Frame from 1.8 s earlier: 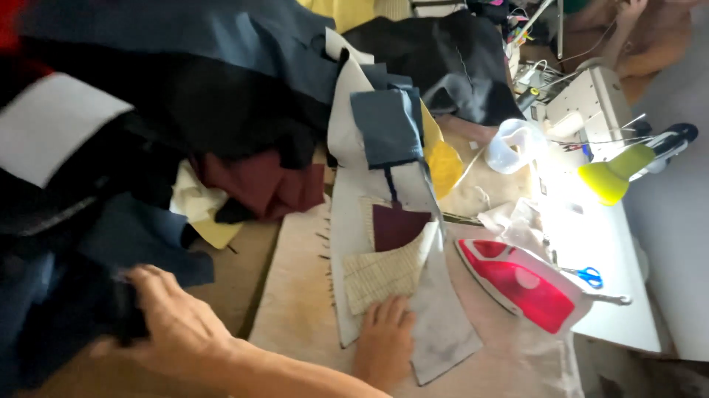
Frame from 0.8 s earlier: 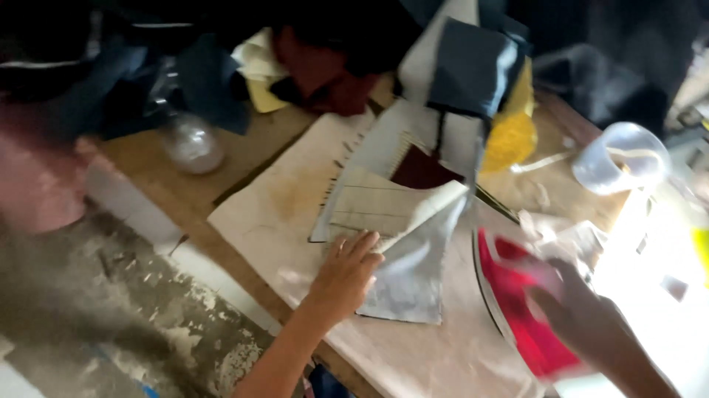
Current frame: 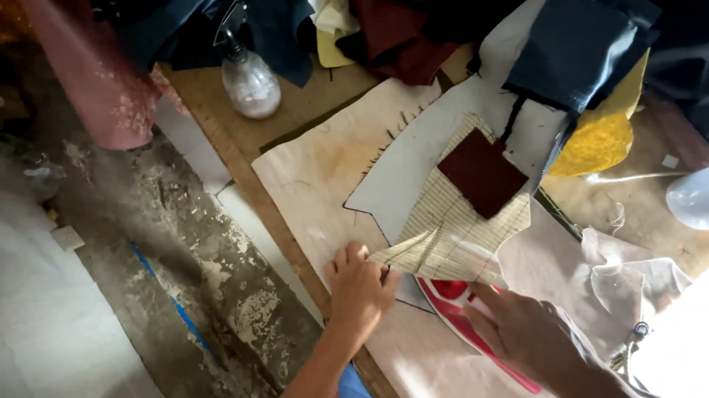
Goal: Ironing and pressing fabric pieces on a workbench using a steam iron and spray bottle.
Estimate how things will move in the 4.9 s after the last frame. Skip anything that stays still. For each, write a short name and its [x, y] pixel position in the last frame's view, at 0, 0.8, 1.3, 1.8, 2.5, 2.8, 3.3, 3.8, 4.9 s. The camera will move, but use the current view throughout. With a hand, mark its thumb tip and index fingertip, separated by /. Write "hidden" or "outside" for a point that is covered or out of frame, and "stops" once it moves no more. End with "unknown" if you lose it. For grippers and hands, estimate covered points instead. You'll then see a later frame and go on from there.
red and white steam iron: [482, 326] [472, 317] [474, 317] [439, 304] [460, 304] [437, 307] [450, 302] [459, 291] [459, 319]
gray garment panel with checked interfacing: [465, 193] [473, 195] [468, 194] [461, 189] [461, 189] [461, 189] [461, 189] [461, 189] [454, 202]
left hand: [395, 269]/[378, 290] [390, 279]/[376, 286] [388, 278]/[372, 289] [360, 287]/[344, 276] [395, 330]/[384, 277] [368, 344]/[344, 302] outside/[308, 375] outside [424, 336]/[401, 289]
right hand: [467, 313]/[470, 290] [462, 319]/[452, 290] [470, 329]/[454, 289] [423, 317]/[416, 283] [445, 318]/[428, 300] [419, 311]/[411, 279] [440, 309]/[438, 280] [440, 300]/[444, 277] [456, 311]/[463, 303]

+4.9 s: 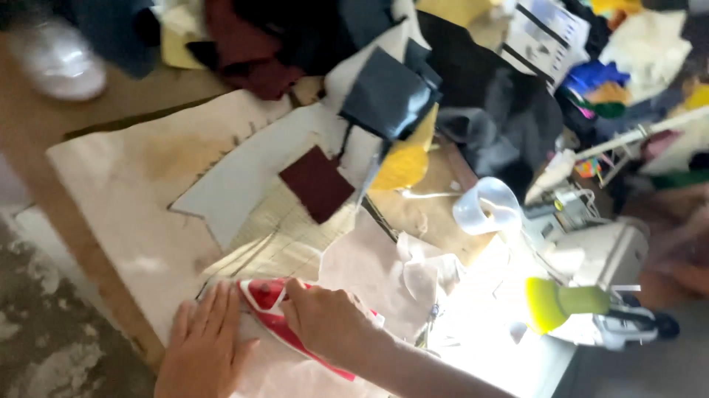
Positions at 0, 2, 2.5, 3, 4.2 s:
red and white steam iron: [301, 323] hidden hidden [316, 319] [326, 328]
translucent plastic cup: [486, 208] [486, 208] [486, 208] [458, 171] [425, 167]
gray garment panel with checked interfacing: [294, 205] [422, 118] [422, 118] [422, 118] [289, 201]
thin white fabric strip: [430, 196] [556, 224] [559, 195] hidden hidden
right hand: [285, 303]/[295, 297] [559, 230]/[564, 239] [565, 206]/[555, 209] [476, 182]/[469, 180] [326, 331]/[314, 291]

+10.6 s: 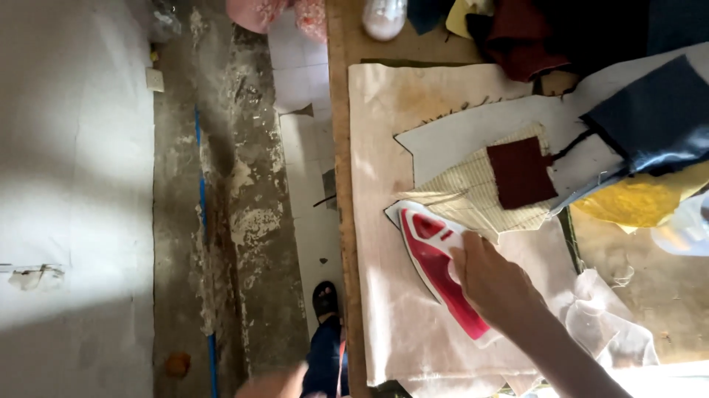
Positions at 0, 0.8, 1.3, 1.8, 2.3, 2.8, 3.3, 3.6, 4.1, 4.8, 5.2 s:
red and white steam iron: [445, 271] [459, 286] [462, 287] [465, 285] [463, 298] [452, 280] [447, 282] [447, 278] [458, 300] [444, 279] [443, 282]
left hand: [343, 368]/[325, 364] [401, 231]/[402, 212] [394, 217]/[385, 200] [396, 217]/[384, 200] [397, 213]/[378, 223] [390, 213]/[380, 221] [383, 213]/[375, 220] [386, 210]/[371, 213] [414, 273]/[408, 223] [408, 260]/[392, 207] [403, 252]/[391, 206]
right hand: [454, 252]/[464, 256] [475, 265]/[476, 261] [474, 266]/[481, 267] [476, 276]/[485, 271] [467, 268]/[472, 283] [446, 252]/[450, 240] [444, 252]/[445, 242] [438, 250]/[440, 239] [460, 271]/[456, 265] [441, 252]/[442, 243] [442, 256]/[444, 248]

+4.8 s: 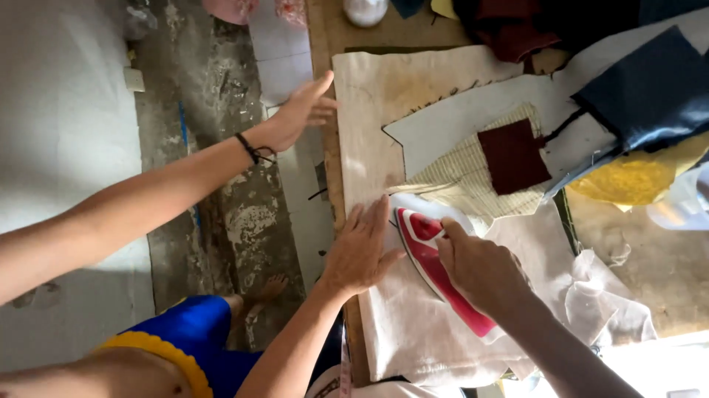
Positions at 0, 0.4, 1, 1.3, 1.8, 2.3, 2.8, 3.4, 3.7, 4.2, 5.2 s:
red and white steam iron: [445, 269] [445, 272] [437, 259] [451, 283] [478, 315] [467, 305] [453, 281] [438, 270] [441, 273] [434, 261] [431, 249]
gray garment panel with checked interfacing: [487, 166] [487, 166] [487, 166] [487, 166] [490, 166] [487, 166] [489, 159] [486, 159] [485, 161] [480, 157] [478, 153]
left hand: [408, 253]/[388, 200] [403, 245]/[387, 199] [366, 220]/[370, 212] [422, 259]/[413, 221] [405, 215]/[386, 204] [396, 212]/[382, 219] [390, 207]/[378, 214] [381, 209]/[377, 213] [380, 208]/[375, 214] [378, 207]/[373, 212] [351, 216]/[344, 210]
right hand: [441, 242]/[441, 232] [442, 247]/[444, 237] [428, 237]/[431, 229] [444, 256]/[443, 245] [481, 288]/[477, 278] [468, 280]/[471, 266] [452, 254]/[454, 250] [437, 243]/[438, 237] [446, 243]/[441, 238] [433, 232]/[436, 231] [427, 223]/[427, 220]

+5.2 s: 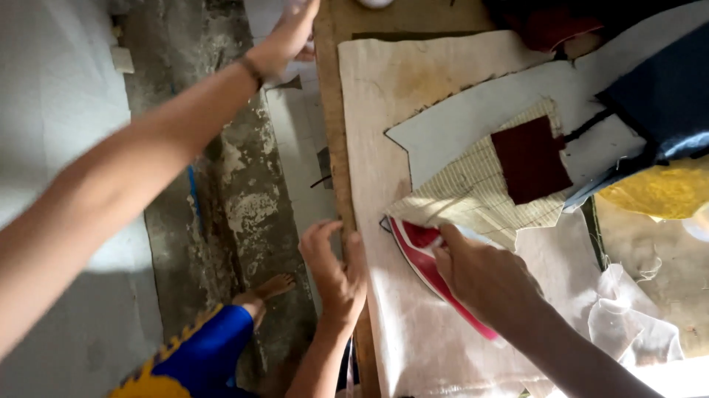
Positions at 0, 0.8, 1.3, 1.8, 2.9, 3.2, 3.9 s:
red and white steam iron: [443, 274] [476, 298] [470, 296] [455, 286] [478, 301] [481, 305] [470, 302]
left hand: [355, 235]/[347, 227] [404, 244]/[410, 217] [390, 220]/[380, 224] [386, 223]/[376, 226] [433, 286]/[409, 237] stops
right hand: [439, 246]/[439, 240] [476, 264]/[473, 264] [471, 274]/[472, 261] [452, 260]/[458, 260] [481, 272]/[479, 264] [479, 274]/[484, 274] [466, 268]/[470, 260]

